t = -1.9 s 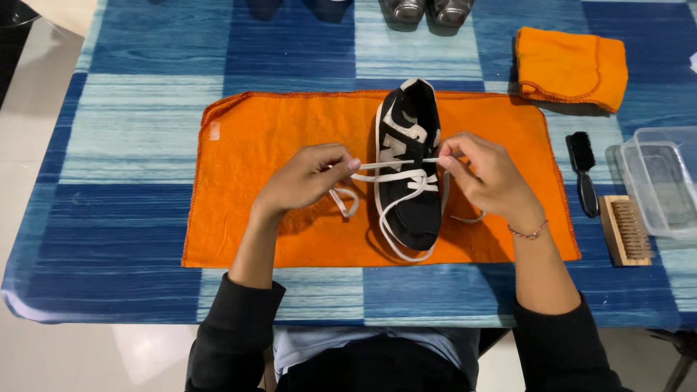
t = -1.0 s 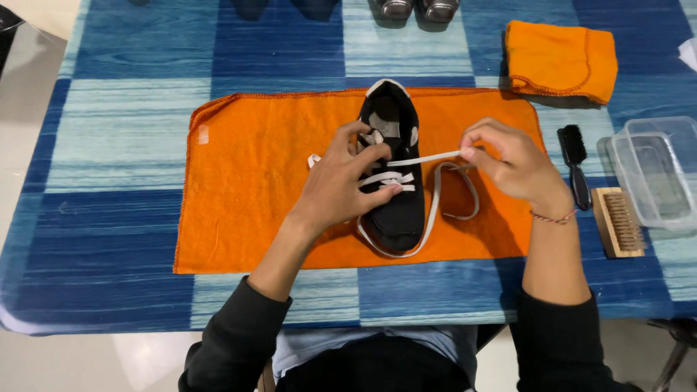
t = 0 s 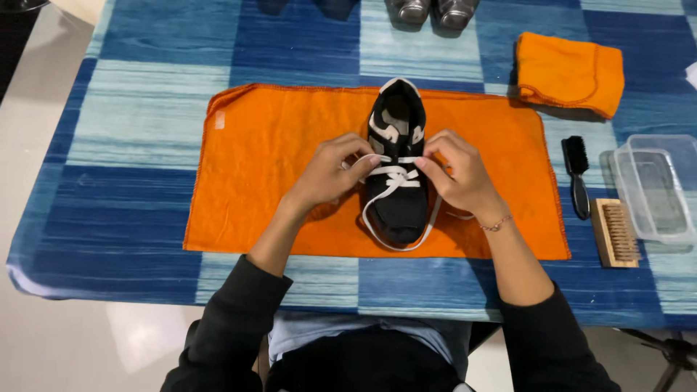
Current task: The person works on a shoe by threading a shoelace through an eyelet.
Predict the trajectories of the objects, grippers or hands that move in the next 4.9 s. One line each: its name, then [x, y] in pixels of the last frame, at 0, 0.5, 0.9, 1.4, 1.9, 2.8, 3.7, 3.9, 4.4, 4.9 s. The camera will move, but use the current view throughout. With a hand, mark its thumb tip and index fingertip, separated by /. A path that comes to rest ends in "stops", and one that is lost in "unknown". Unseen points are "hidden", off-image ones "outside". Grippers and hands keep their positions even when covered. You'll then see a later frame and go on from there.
white shoelace: [397, 173] [397, 172] [393, 171] [406, 172] [421, 172] [400, 171] [422, 168] [418, 168] [395, 174] [399, 173]
left hand: [378, 161]/[376, 162] [376, 158]/[375, 164] [373, 156]/[371, 162] [397, 189]/[402, 147] [395, 187]/[399, 149] [399, 184]/[391, 148] [395, 183]/[387, 151] [395, 183]/[394, 146] [397, 184]/[399, 140] [397, 187]/[398, 141]
right hand: [416, 159]/[423, 160] [414, 162]/[422, 165] [412, 158]/[419, 164] [432, 155]/[434, 168] [462, 154]/[463, 163] [414, 160]/[414, 169] [472, 143]/[479, 159] [455, 149]/[456, 140] [405, 161]/[400, 157] [408, 159]/[409, 160]

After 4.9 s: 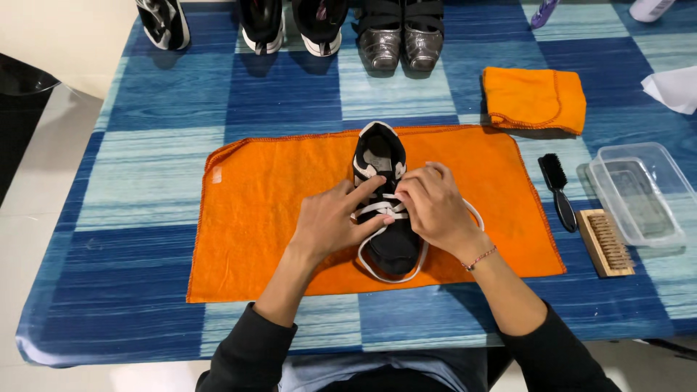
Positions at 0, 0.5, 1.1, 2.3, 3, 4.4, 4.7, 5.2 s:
white shoelace: [390, 207] [405, 203] [390, 208] [399, 206] [392, 208] [385, 205] stops
left hand: [389, 220]/[385, 178] [388, 222]/[382, 181] [383, 221]/[384, 178] [391, 224]/[379, 186] [383, 231]/[384, 183] [341, 191]/[336, 170] [333, 183]/[333, 162] [343, 187]/[333, 168]
right hand: [397, 193]/[398, 194] [446, 178]/[446, 178] [397, 205]/[405, 187] [428, 192]/[431, 197] [400, 204]/[406, 182] [401, 197]/[406, 203] stops

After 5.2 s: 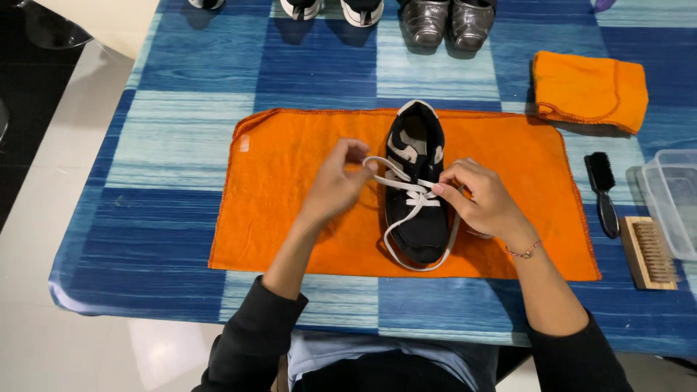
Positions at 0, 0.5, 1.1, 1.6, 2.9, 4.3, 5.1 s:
white shoelace: [416, 192] [425, 194] [440, 194] [448, 193] stops
left hand: [375, 168]/[366, 148] [420, 204]/[425, 176] [414, 203]/[416, 182] [413, 202]/[417, 182] [344, 116]/[337, 124] [347, 112]/[336, 94] [331, 95]/[318, 120]
right hand: [436, 183]/[439, 189] [444, 185]/[445, 190] [476, 179]/[478, 185] [488, 180]/[485, 184] [295, 369]/[308, 370] [278, 374]/[273, 339] [347, 307]/[355, 313]

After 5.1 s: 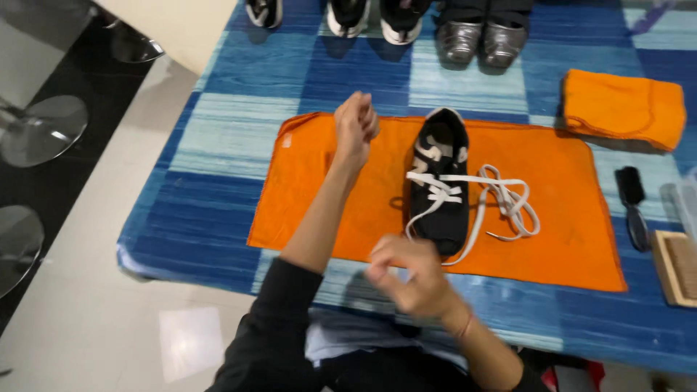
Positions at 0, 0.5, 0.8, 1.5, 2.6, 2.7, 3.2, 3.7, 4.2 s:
white shoelace: [476, 191] [476, 191] [476, 191] [476, 191] [476, 191] [451, 184] [445, 185] [448, 189] [462, 184]
left hand: [368, 95]/[354, 116] [518, 246]/[515, 237] [543, 341]/[662, 351] outside [435, 169]/[441, 161] [436, 161]/[437, 151] [413, 185]/[435, 170] [446, 207]/[453, 160] [440, 206]/[441, 167]
right hand: [368, 268]/[375, 277] [525, 122]/[543, 109] [514, 141]/[527, 123] [508, 127]/[510, 139] [478, 147]/[481, 153] [459, 159]/[466, 157] [456, 179]/[466, 179] [455, 179]/[457, 167] [495, 172]/[493, 173]

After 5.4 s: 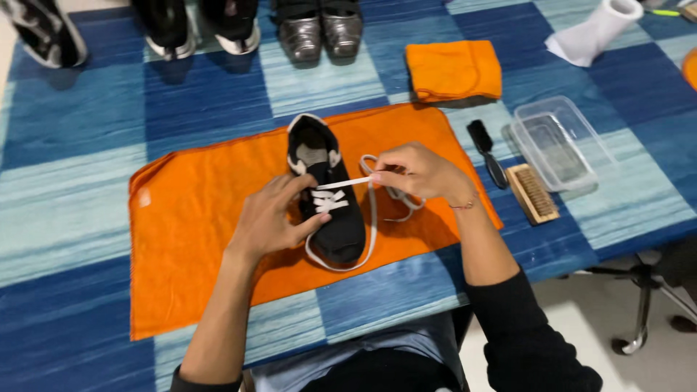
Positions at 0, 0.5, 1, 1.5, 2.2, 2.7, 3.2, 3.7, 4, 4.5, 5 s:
white shoelace: [354, 191] [353, 189] [352, 183] [340, 190] [337, 196] [331, 201] [344, 193] [352, 193] [353, 191] [349, 192] [364, 188]
left hand: [326, 220]/[316, 187] [322, 221]/[312, 187] [312, 211]/[316, 177] [331, 202]/[314, 185] [316, 191]/[322, 179] [319, 205]/[320, 176] [327, 241]/[321, 179] [325, 239]/[329, 187] [328, 238]/[343, 211] [330, 237]/[333, 225] [332, 210]/[332, 195]
right hand: [373, 181]/[381, 185] [382, 176]/[390, 180] [378, 154]/[383, 156] [349, 174]/[356, 165] [345, 198]/[346, 200] [336, 218]/[332, 198] [353, 268]/[379, 247] [365, 265]/[373, 260] [371, 268]/[376, 267] [379, 276]/[383, 273] [417, 186]/[425, 201]

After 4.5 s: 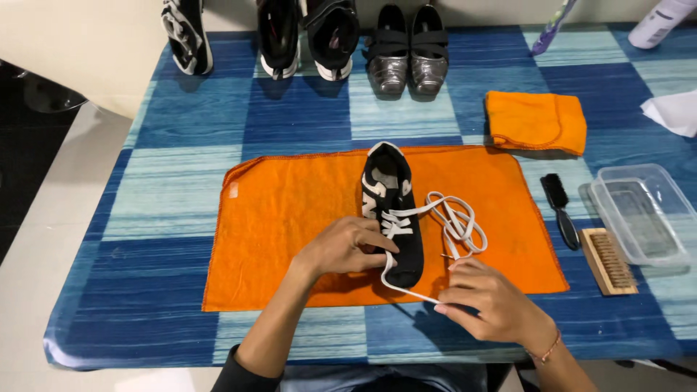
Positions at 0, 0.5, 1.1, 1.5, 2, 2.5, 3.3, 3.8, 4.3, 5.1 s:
white shoelace: [423, 223] [436, 222] [446, 226] [462, 234] [439, 214] [393, 213] [382, 206] [370, 214] stops
left hand: [392, 260]/[397, 250] [400, 236]/[402, 222] [406, 233]/[404, 215] [437, 209]/[441, 204] [403, 166]/[402, 162] [347, 199]/[348, 193] [325, 173]/[335, 167] [310, 220]/[299, 224] [362, 222]/[369, 216] [316, 256]/[320, 215]
right hand: [435, 308]/[439, 307] [488, 230]/[493, 246] [513, 232]/[535, 254] [495, 258]/[506, 263] [476, 234]/[485, 221] [417, 197]/[411, 194] [424, 203]/[423, 196] [422, 224]/[417, 220] [378, 223]/[371, 220] [418, 248]/[426, 236]

